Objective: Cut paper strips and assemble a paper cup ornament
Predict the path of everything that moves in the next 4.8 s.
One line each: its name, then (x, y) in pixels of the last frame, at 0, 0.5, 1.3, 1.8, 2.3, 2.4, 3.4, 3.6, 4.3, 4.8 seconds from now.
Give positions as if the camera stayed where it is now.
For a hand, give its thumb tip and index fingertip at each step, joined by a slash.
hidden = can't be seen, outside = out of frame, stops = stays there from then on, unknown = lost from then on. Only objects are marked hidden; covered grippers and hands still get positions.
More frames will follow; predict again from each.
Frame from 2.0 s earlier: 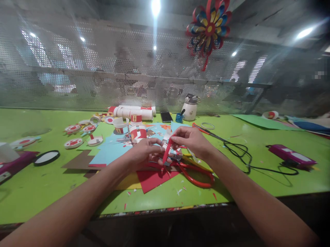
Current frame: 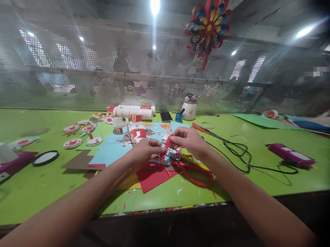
red paper strip: (166, 149) (165, 148) (164, 148) (165, 145) (165, 146) (165, 146) (165, 145) (165, 146) (165, 145) (164, 141)
cut red and white paper cup: (138, 134) (138, 134) (138, 134) (138, 134) (140, 131) (143, 133) (160, 130) stops
left hand: (169, 150)/(163, 150) (169, 149)/(163, 149) (169, 148)/(162, 147) (169, 147)/(162, 146) (169, 144)/(166, 146) (171, 146)/(166, 147) (170, 151)/(165, 146) (169, 150)/(167, 145) (170, 148)/(165, 147) (168, 145)/(165, 143)

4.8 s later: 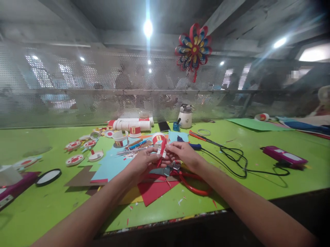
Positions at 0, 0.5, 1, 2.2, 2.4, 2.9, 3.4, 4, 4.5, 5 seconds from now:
red paper strip: (162, 152) (162, 152) (161, 157) (164, 148) (165, 146) (163, 149) (163, 149) (162, 149) (166, 145) (167, 144)
white cup base with red peg: (96, 156) (96, 156) (96, 156) (96, 156) (96, 156) (96, 156) (101, 152) (108, 146) (146, 152) (149, 151)
left hand: (166, 156)/(163, 154) (165, 152)/(163, 153) (165, 155)/(159, 157) (146, 140)/(144, 147) (137, 134)/(137, 141) (87, 150)/(87, 136) unknown
right hand: (164, 147)/(166, 153) (163, 153)/(166, 156) (162, 158)/(165, 161) (165, 148)/(169, 154) (167, 146)/(169, 151) (166, 149)/(168, 153) (165, 149)/(168, 154) (164, 149)/(168, 154) (168, 145)/(171, 149) (170, 144)/(171, 146)

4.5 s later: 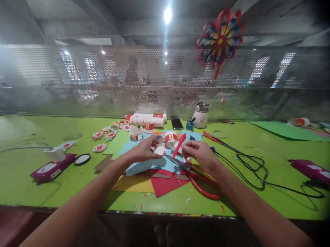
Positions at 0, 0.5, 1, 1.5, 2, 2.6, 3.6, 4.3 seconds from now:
red paper strip: (179, 145) (180, 145) (180, 144) (175, 147) (171, 153) (169, 154) (170, 153) (170, 156)
white cup base with red peg: (159, 150) (162, 149) (163, 148) (160, 148) (165, 152) (165, 153) (168, 154) (168, 157)
left hand: (161, 157)/(162, 139) (167, 154)/(166, 145) (170, 155)/(167, 141) (158, 141)/(160, 141) (162, 146)/(165, 141) (163, 147)/(167, 144) (167, 148)/(168, 146) (171, 152)/(168, 150)
right hand: (182, 147)/(183, 150) (184, 146)/(184, 147) (182, 145)/(182, 148) (178, 148)/(179, 152) (173, 154)/(175, 158) (172, 155)/(172, 160) (173, 154)/(171, 157) (173, 155)/(174, 161)

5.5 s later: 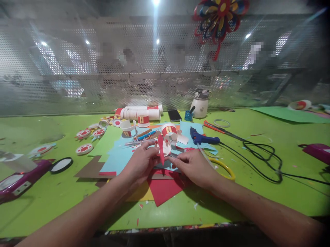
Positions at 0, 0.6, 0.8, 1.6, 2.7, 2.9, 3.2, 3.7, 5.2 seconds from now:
left hand: (163, 148)/(159, 142) (165, 146)/(162, 138) (166, 146)/(162, 139) (169, 148)/(162, 142) (168, 147)/(163, 143) (167, 148)/(163, 144) (166, 148)/(162, 142) (161, 144)/(162, 143) (161, 146)/(167, 148)
right hand: (170, 158)/(180, 174) (165, 158)/(172, 169) (162, 162)/(171, 171) (164, 161)/(174, 171) (163, 163)/(173, 170) (163, 162)/(173, 171) (167, 163)/(178, 176) (174, 147)/(177, 156) (171, 150)/(176, 157)

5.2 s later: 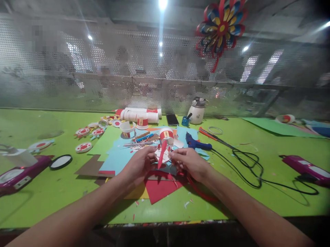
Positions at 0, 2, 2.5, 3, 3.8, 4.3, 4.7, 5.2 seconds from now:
red paper strip: (162, 154) hidden hidden (162, 154) (167, 156) (167, 144) (167, 142) (167, 140)
white cup base with red shell pattern: (84, 148) (77, 148) (71, 136) (161, 135) (178, 143) (172, 151) (170, 151) (169, 150)
right hand: (168, 154)/(171, 161) (69, 141)/(73, 139) (73, 144)/(74, 137) (170, 145)/(164, 128) (184, 151)/(177, 134) (176, 159)/(168, 143) (176, 160)/(169, 142) (176, 157)/(168, 139)

